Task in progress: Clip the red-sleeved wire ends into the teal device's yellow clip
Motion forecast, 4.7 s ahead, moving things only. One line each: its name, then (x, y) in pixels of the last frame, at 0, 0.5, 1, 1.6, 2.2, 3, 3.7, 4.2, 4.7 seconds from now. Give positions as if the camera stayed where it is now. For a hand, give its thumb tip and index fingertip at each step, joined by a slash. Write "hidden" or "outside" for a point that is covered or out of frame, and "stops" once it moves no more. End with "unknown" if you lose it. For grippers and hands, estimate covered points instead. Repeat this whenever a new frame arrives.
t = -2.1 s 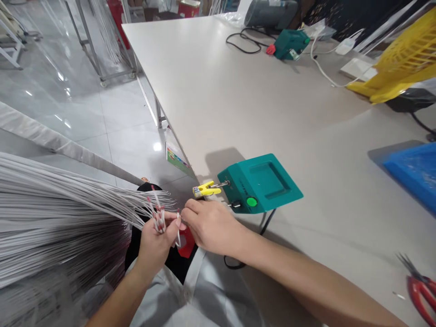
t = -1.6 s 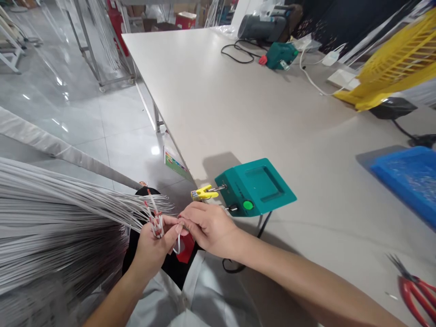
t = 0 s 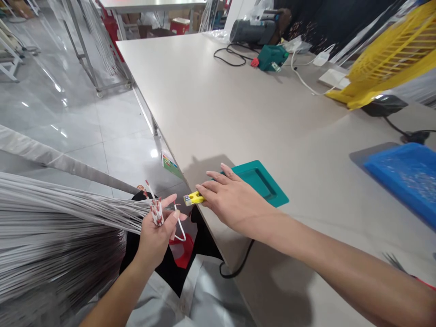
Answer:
bunch of white wires with red-sleeved ends: (157, 213) (163, 207) (167, 211) (167, 212) (159, 221) (169, 242) (163, 208) (165, 212) (136, 223)
left hand: (178, 211)/(173, 196) (185, 208)/(179, 191) (188, 208)/(183, 192) (187, 208)/(181, 193) (182, 218)/(179, 201) (182, 229)/(184, 213) (183, 206)/(178, 189) (186, 208)/(183, 194) (165, 221)/(164, 220)
right hand: (204, 197)/(198, 188) (209, 192)/(209, 198) (208, 192)/(209, 198) (202, 202)/(197, 185) (194, 216)/(184, 209) (190, 216)/(188, 227) (209, 192)/(210, 197) (202, 205)/(195, 185) (187, 224)/(175, 212)

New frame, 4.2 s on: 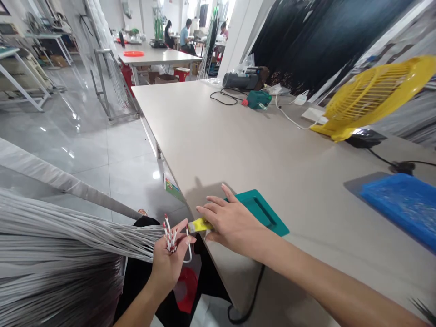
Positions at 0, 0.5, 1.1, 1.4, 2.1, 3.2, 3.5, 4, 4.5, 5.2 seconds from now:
bunch of white wires with red-sleeved ends: (170, 240) (144, 251) (154, 266) (150, 257) (142, 257) (162, 261) (159, 254) (154, 263) (153, 265) (153, 268)
left hand: (191, 236)/(188, 222) (171, 249)/(170, 249) (183, 273)/(180, 276) (174, 260)/(174, 257) (161, 246)/(166, 239) (182, 267)/(178, 281) (180, 254)/(177, 271) (182, 265)/(181, 264) (178, 265)/(180, 270) (177, 264)/(180, 264)
right hand: (206, 234)/(199, 212) (193, 254)/(181, 241) (180, 269)/(180, 270) (180, 295)/(176, 288) (183, 253)/(182, 262) (188, 260)/(184, 267) (187, 263)/(185, 264) (185, 260)/(178, 254) (180, 265)/(180, 266) (188, 253)/(187, 267)

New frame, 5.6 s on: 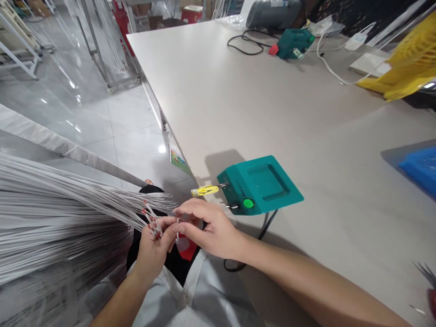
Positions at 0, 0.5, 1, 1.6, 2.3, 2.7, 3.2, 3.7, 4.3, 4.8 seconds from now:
bunch of white wires with red-sleeved ends: (154, 226) (155, 226) (154, 227) (157, 220) (164, 200) (173, 200) (175, 203) (167, 206) (161, 219) (156, 214)
left hand: (178, 224)/(180, 227) (177, 222)/(182, 220) (175, 221)/(179, 217) (179, 216)/(180, 218) (187, 199)/(183, 185) (194, 198)/(188, 185) (196, 201)/(189, 186) (190, 203)/(182, 188) (187, 219)/(188, 226) (181, 215)/(178, 200)
right hand: (182, 223)/(175, 215) (184, 215)/(181, 218) (184, 219)/(180, 210) (197, 222)/(195, 228) (212, 193)/(213, 191) (213, 188)/(216, 192) (210, 197)/(210, 184) (208, 202)/(204, 180) (185, 215)/(181, 221) (190, 219)/(185, 225)

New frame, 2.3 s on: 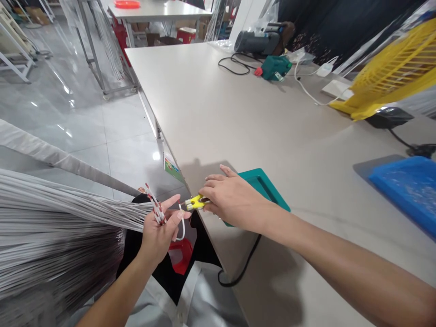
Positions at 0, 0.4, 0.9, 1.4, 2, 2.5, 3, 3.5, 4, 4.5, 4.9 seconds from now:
bunch of white wires with red-sleeved ends: (158, 213) (167, 212) (169, 215) (161, 218) (155, 233) (149, 227) (168, 229) (155, 228) (157, 231) (153, 232) (154, 236)
left hand: (181, 211)/(177, 196) (188, 210)/(182, 196) (190, 213)/(183, 197) (184, 215)/(176, 199) (181, 233)/(182, 239) (175, 228)/(172, 212) (184, 237)/(187, 243) (179, 230)/(179, 226) (176, 231)/(179, 236) (174, 236)/(176, 246) (178, 236)/(180, 246)
right hand: (205, 205)/(207, 202) (207, 200)/(209, 203) (204, 208)/(203, 195) (201, 214)/(198, 192) (180, 229)/(175, 236) (184, 233)/(179, 240) (180, 227)/(177, 233) (183, 224)/(179, 228) (185, 229)/(176, 229) (175, 238)/(174, 240) (180, 229)/(178, 239)

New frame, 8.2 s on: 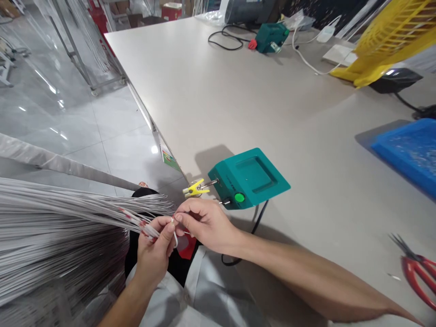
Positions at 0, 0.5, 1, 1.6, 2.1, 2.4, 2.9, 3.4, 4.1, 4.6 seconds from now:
bunch of white wires with red-sleeved ends: (149, 229) (154, 229) (149, 229) (148, 229) (153, 231) (159, 236) (153, 232) (161, 211) (166, 204) (164, 205)
left hand: (173, 223)/(174, 226) (177, 223)/(179, 227) (173, 224)/(175, 228) (172, 223)/(173, 228) (177, 227)/(180, 235) (171, 227)/(177, 223) (175, 225)/(176, 223) (181, 208)/(174, 191) (186, 200)/(180, 186) (184, 202)/(179, 188)
right hand: (179, 214)/(180, 227) (180, 214)/(181, 223) (183, 215)/(182, 224) (185, 215)/(183, 224) (182, 225)/(180, 227) (185, 221)/(185, 230) (180, 223)/(174, 211) (206, 188)/(198, 182) (207, 183)/(207, 186) (201, 198)/(194, 180)

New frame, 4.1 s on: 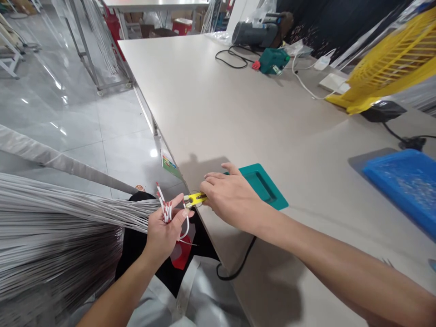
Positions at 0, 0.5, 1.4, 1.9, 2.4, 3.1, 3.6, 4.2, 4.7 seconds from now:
bunch of white wires with red-sleeved ends: (166, 211) (164, 212) hidden hidden (165, 200) (131, 211) (136, 219) (143, 229) (155, 231)
right hand: (208, 193)/(208, 197) (201, 208)/(196, 189) (173, 233)/(171, 230) unknown

